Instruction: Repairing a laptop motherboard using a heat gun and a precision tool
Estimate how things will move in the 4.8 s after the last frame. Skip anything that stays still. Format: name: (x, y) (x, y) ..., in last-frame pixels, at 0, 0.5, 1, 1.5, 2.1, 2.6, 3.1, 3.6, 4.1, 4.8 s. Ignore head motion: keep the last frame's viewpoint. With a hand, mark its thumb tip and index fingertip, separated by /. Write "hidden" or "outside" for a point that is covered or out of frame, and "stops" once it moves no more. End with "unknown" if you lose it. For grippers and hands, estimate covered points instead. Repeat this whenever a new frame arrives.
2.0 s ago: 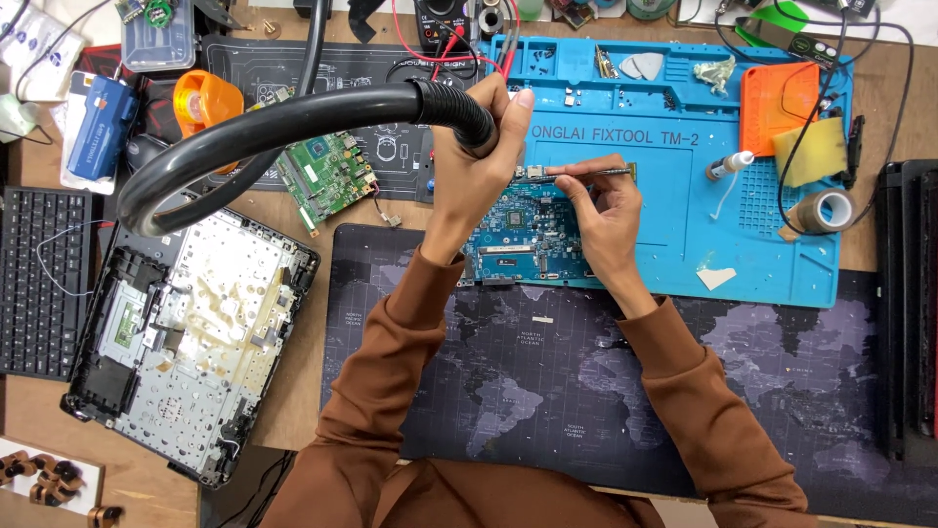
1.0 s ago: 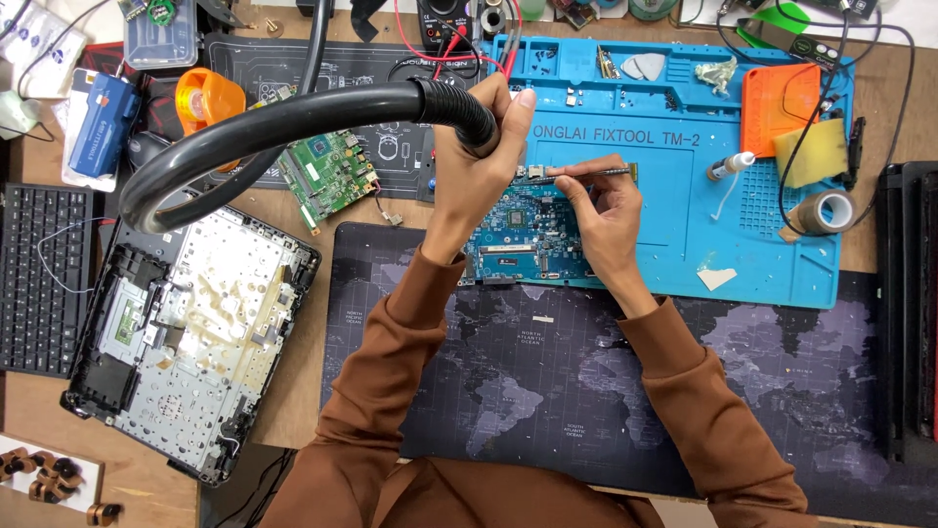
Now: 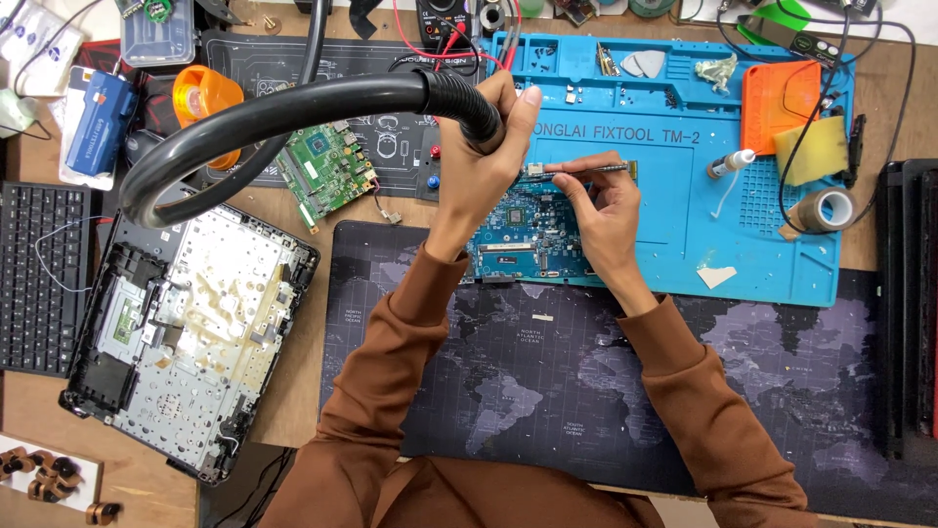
left hand: (538, 93)/(502, 138) (524, 87)/(489, 130) (522, 88)/(487, 131) (525, 89)/(490, 132) (528, 90)/(490, 134) (529, 91)/(491, 134) (534, 92)/(498, 135) (532, 92)/(494, 135) (519, 86)/(482, 129) (525, 88)/(490, 131)

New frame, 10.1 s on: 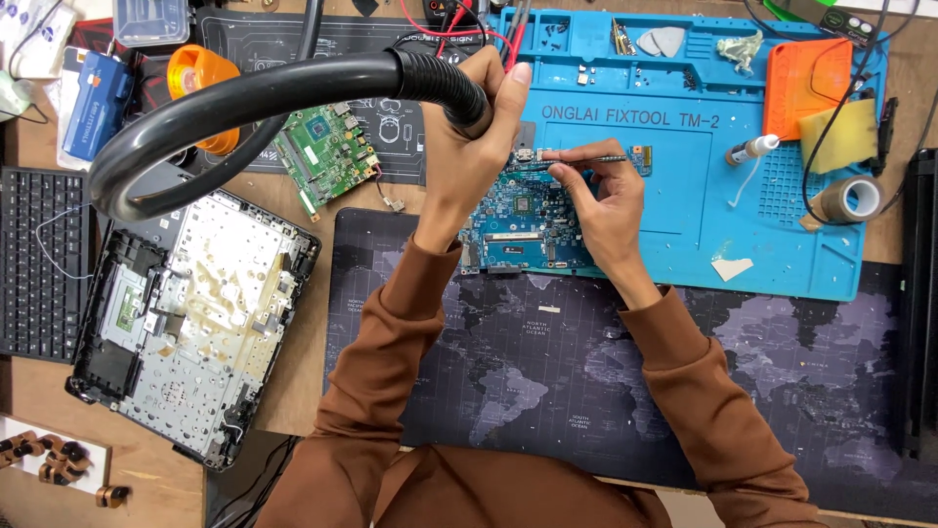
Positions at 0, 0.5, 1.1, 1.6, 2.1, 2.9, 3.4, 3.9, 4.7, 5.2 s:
black hot air gun with hose: (466, 110) (470, 110) (471, 110) (470, 112) (467, 112) (406, 128) (461, 104) (475, 96) stops
metal precision tweezers: (573, 163) (572, 160) (574, 159) (574, 160) (573, 160) (680, 196) (608, 158) (586, 156) stops
left hand: (526, 72)/(491, 120) (528, 68)/(487, 119) (528, 68)/(486, 118) (528, 70)/(489, 121) (526, 71)/(488, 122) (367, 64)/(401, 97) (522, 76)/(507, 116) (537, 56)/(498, 102) stops
right hand: (553, 164)/(563, 158) (552, 163)/(562, 158) (553, 162)/(565, 156) (554, 162)/(564, 158) (553, 162)/(563, 158) (660, 205)/(666, 184) (590, 162)/(597, 153) (568, 159)/(574, 152) stops

